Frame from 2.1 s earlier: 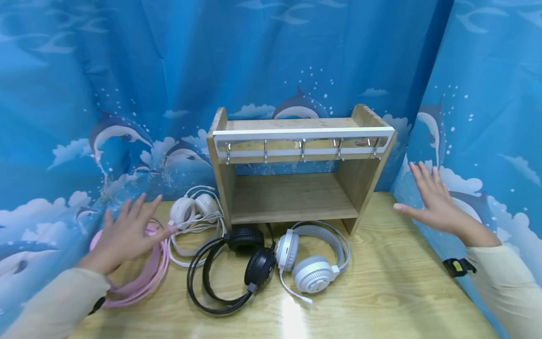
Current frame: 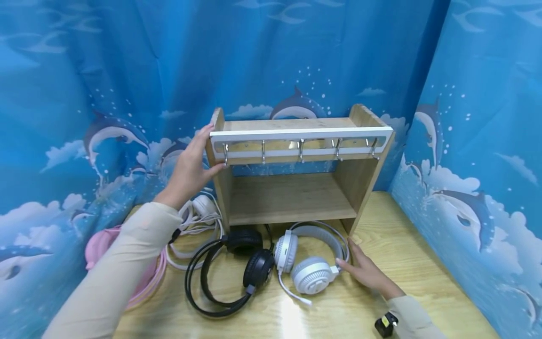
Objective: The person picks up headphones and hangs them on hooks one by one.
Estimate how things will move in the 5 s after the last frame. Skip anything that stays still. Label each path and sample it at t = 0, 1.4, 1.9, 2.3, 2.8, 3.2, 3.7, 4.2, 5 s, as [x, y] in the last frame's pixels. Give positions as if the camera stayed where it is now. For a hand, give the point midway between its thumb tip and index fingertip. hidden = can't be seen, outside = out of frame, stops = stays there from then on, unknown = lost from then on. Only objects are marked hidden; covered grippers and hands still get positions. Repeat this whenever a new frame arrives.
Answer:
white and gray headset: [312, 259] [312, 259] [312, 259] [317, 262] [325, 269] [325, 269] [331, 259] [352, 233] [377, 207]
right hand: [344, 249] [344, 252] [342, 253] [349, 258] [356, 260] [358, 256] [363, 242] [390, 218] [418, 192]

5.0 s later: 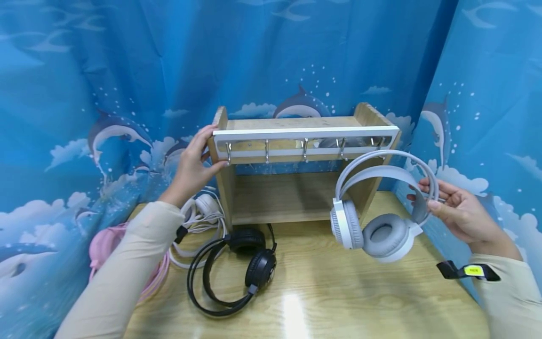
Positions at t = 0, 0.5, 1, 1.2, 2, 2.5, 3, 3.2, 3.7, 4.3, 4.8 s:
white and gray headset: [382, 208] [379, 207] [374, 203] [374, 202] [374, 198] stops
right hand: [425, 193] [419, 191] [412, 191] [412, 190] [412, 187] [413, 190] [418, 196] [427, 197] [422, 208] [325, 244] [278, 257]

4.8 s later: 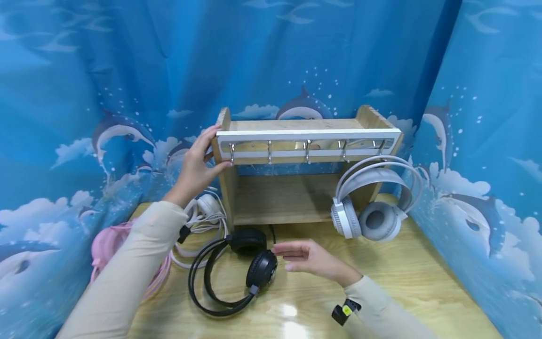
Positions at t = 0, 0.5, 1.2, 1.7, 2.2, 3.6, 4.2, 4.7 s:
black headset: [234, 269] [234, 269] [237, 268] [237, 268] [237, 269] [241, 265] [246, 254] [250, 243]
right hand: [280, 258] [245, 287] [243, 303] [241, 307] [235, 310] [241, 292] [252, 264] [271, 234]

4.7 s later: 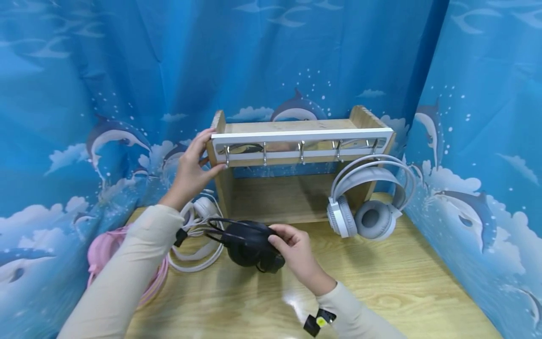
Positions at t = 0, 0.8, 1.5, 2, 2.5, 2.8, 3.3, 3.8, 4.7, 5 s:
black headset: [246, 244] [259, 256] [280, 251] [307, 234] [332, 220] [341, 213] [347, 207] [340, 211] [335, 211] [335, 211]
right hand: [268, 234] [286, 231] [308, 233] [344, 214] [373, 198] [384, 191] [389, 186] [380, 191] [371, 193] [370, 193]

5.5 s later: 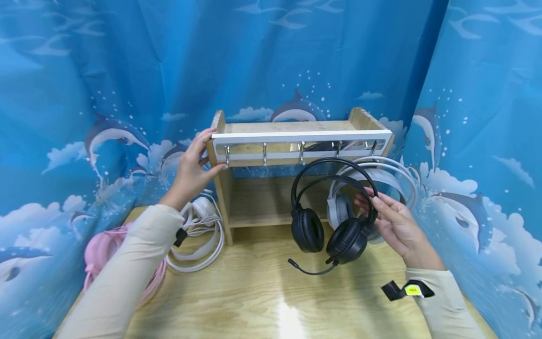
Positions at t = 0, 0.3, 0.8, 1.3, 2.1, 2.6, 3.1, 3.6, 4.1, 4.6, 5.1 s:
left hand: [221, 147] [220, 148] [221, 147] [221, 148] [220, 147] [220, 148] [221, 148] [221, 149] [221, 148] [206, 159] [179, 195]
right hand: [369, 195] [373, 198] [391, 207] [423, 194] [427, 149] [392, 137] [381, 134] stops

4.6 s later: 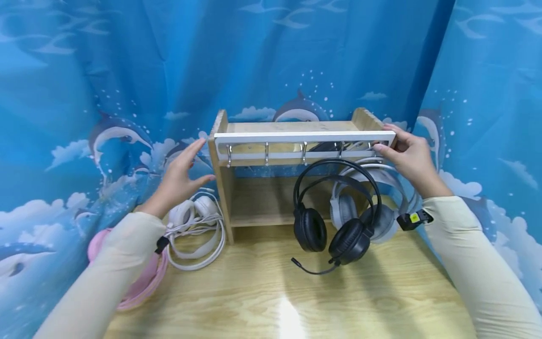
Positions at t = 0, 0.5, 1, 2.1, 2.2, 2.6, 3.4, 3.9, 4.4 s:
left hand: [208, 158] [181, 193] [166, 224] [142, 278] [140, 280] [138, 287] [139, 294] [131, 289] [139, 302]

